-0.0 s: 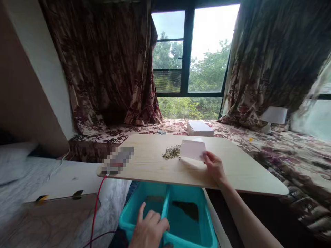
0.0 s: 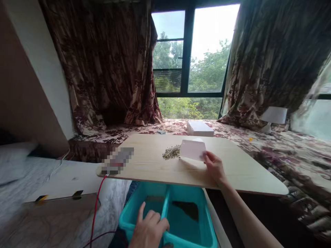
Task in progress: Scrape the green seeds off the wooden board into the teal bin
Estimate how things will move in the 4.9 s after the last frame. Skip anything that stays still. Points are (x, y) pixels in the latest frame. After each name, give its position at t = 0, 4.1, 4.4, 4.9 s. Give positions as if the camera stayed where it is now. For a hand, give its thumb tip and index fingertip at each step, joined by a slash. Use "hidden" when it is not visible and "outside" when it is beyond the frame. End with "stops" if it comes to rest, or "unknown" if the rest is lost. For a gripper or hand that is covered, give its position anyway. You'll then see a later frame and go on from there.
white plastic scraper card: (193, 149) (193, 153) (192, 159) (194, 152)
teal two-compartment bin: (168, 212) (164, 208) stops
left hand: (164, 238)/(165, 233) (163, 225)/(160, 228) (157, 232)/(160, 226) (154, 235)/(160, 227)
right hand: (204, 153)/(200, 153) (204, 155)/(201, 155) (203, 164)/(201, 163) (205, 158)/(203, 156)

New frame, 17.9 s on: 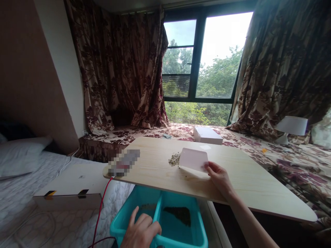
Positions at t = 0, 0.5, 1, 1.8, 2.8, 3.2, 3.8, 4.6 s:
white plastic scraper card: (193, 160) (203, 166) (191, 168) (199, 157) (196, 161) (197, 161) (197, 162) (195, 161)
teal two-compartment bin: (159, 216) (158, 215) (153, 215) (169, 222) (167, 221) stops
left hand: (155, 241)/(156, 236) (152, 241)/(157, 235) (149, 239)/(153, 233) (168, 247)/(166, 244) outside/(164, 246) outside/(164, 246) outside/(163, 246) outside/(163, 247)
right hand: (204, 164)/(202, 163) (214, 173)/(212, 171) (202, 174)/(200, 173) (209, 162)/(207, 161) (208, 166)/(204, 165) (209, 166)/(205, 164) (210, 167)/(206, 165) (206, 165)/(203, 164)

